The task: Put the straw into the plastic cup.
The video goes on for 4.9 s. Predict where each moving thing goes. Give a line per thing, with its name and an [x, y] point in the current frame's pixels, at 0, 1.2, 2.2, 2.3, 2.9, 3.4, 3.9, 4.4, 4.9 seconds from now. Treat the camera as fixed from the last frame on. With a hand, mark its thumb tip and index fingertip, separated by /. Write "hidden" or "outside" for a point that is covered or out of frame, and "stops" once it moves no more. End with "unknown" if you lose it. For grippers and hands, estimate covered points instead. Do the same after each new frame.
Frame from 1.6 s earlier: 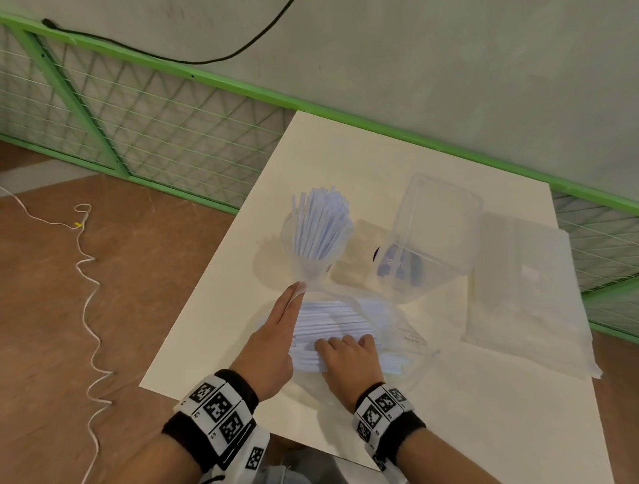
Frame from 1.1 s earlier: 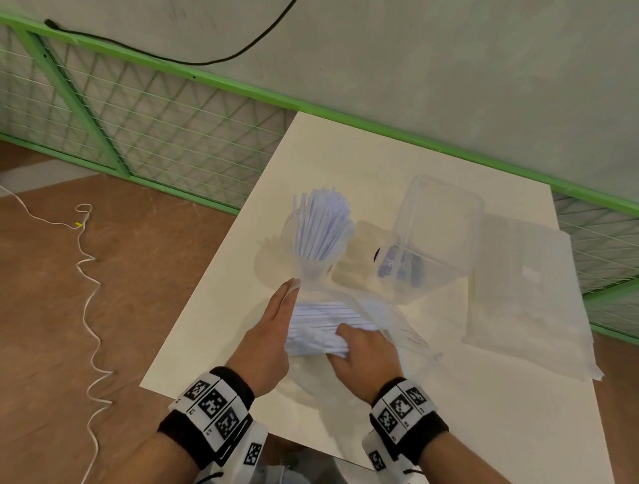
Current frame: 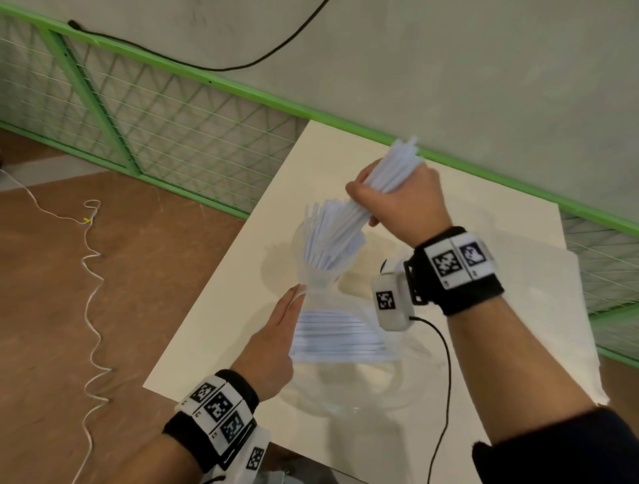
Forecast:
bunch of wrapped straws: hidden hidden hidden hidden hidden [353, 370] [345, 367] [377, 361] [382, 352]
left hand: [277, 358]/[305, 291] [278, 356]/[304, 287] [293, 359]/[325, 292] [294, 359]/[324, 292] [292, 360]/[322, 294] [290, 359]/[322, 294] [283, 357]/[315, 291] stops
right hand: [354, 182]/[359, 190] [317, 235]/[306, 214] [352, 389]/[340, 370] [351, 394]/[341, 374] [348, 405]/[344, 388] [349, 405]/[343, 389] [338, 368]/[340, 354] [348, 361]/[350, 354] [359, 347]/[374, 365]

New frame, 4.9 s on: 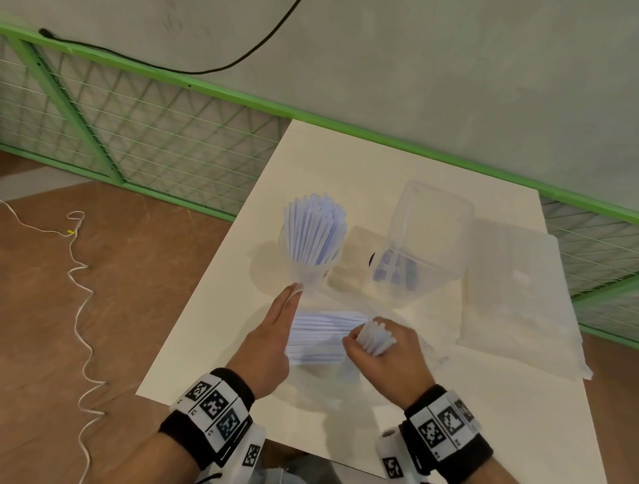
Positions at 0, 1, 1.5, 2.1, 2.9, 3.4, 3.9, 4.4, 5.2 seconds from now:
bunch of wrapped straws: hidden hidden hidden hidden hidden hidden [357, 361] [392, 331] [388, 213]
left hand: [277, 354]/[300, 286] [267, 357]/[295, 289] [266, 352]/[290, 285] [269, 351]/[292, 285] [297, 354]/[327, 290] [294, 354]/[324, 289] [290, 350]/[317, 285] [288, 345]/[313, 279] [278, 352]/[305, 286]
right hand: [349, 339]/[365, 355] [318, 196]/[351, 151] [279, 222]/[282, 180] [292, 221]/[285, 195] [339, 383]/[329, 358] [338, 391]/[335, 374] [331, 361]/[335, 347] [360, 324]/[366, 344] [369, 211]/[368, 211]

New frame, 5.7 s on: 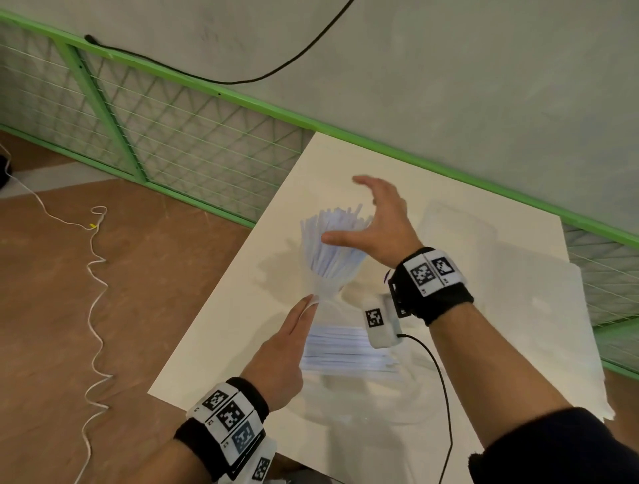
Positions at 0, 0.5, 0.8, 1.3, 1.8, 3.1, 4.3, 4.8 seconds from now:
bunch of wrapped straws: hidden hidden hidden hidden hidden [352, 376] [384, 364] [395, 239]
left hand: [287, 365]/[315, 298] [286, 366]/[315, 299] [284, 365]/[311, 298] [286, 367]/[316, 300] [302, 368]/[333, 305] [298, 371]/[330, 305] [291, 365]/[320, 298] [292, 362]/[325, 300]
right hand: [321, 235]/[349, 183] [310, 257]/[331, 210] [299, 240]/[304, 208] [321, 244]/[315, 212] [349, 406]/[338, 375] [334, 381]/[333, 365] [363, 357]/[368, 364] [383, 223]/[389, 228]

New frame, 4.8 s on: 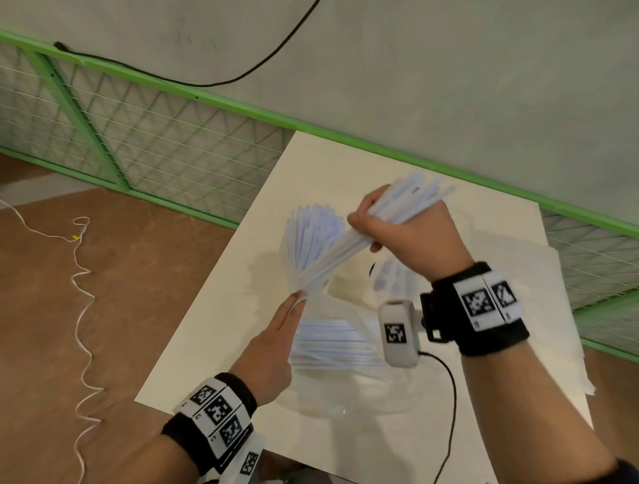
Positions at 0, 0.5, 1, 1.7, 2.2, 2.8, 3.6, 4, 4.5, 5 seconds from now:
bunch of wrapped straws: [367, 230] [323, 236] hidden hidden hidden hidden hidden hidden hidden hidden
bunch of wrapped straws: hidden hidden hidden hidden hidden hidden hidden [343, 358] [340, 355] [373, 338]
right hand: [355, 214]/[361, 219] [299, 261]/[304, 202] [301, 246]/[306, 207] [272, 250]/[274, 214] [341, 374]/[322, 354] [341, 391]/[332, 368] [335, 394]/[329, 370] [331, 362]/[327, 346] [332, 360]/[336, 350] [341, 341]/[351, 354]

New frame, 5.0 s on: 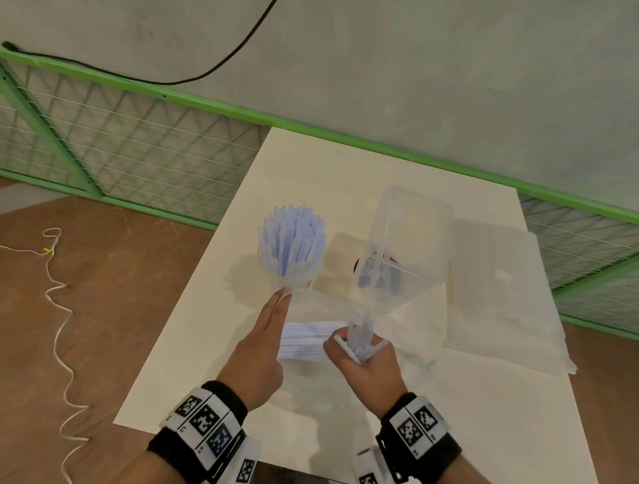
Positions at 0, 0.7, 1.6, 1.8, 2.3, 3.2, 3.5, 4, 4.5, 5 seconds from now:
bunch of wrapped straws: [359, 340] [372, 339] [335, 221] [324, 211] [295, 238] hidden hidden hidden hidden hidden
left hand: [267, 361]/[290, 289] [270, 360]/[291, 289] [261, 362]/[281, 290] [256, 363]/[279, 290] [259, 361]/[278, 289] [257, 364]/[280, 291] [261, 361]/[277, 291] [281, 365]/[303, 296] [292, 372]/[318, 302] [287, 373]/[312, 304]
right hand: [326, 346]/[337, 359] [351, 338]/[362, 352] [313, 217]/[316, 220] [305, 211]/[305, 212] [269, 255]/[280, 206] [283, 255]/[263, 224] [260, 263]/[264, 224] [339, 366]/[313, 347] [343, 388]/[333, 366] [336, 363]/[324, 343]

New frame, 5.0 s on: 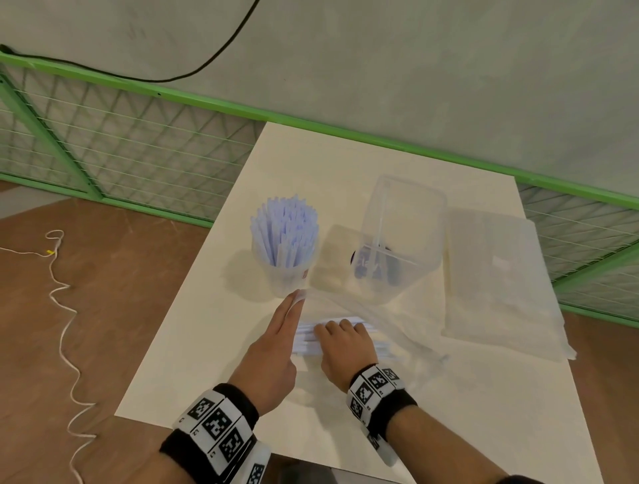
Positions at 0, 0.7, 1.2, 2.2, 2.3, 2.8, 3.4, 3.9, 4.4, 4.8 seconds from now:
bunch of wrapped straws: hidden [339, 348] [336, 347] [360, 341] [362, 339] [355, 300] [298, 207] hidden hidden hidden
left hand: [283, 362]/[305, 293] [278, 361]/[301, 291] [263, 360]/[290, 290] [269, 357]/[289, 286] [269, 357]/[289, 286] [262, 357]/[283, 285] [259, 355]/[278, 284] stops
right hand: [333, 353]/[321, 334] [327, 352]/[325, 343] [325, 354]/[328, 342] [334, 337]/[339, 346] [336, 337]/[337, 342] [340, 295]/[342, 297] [278, 202]/[284, 203] [278, 230]/[308, 159] [302, 255]/[278, 224] [279, 267]/[265, 215]

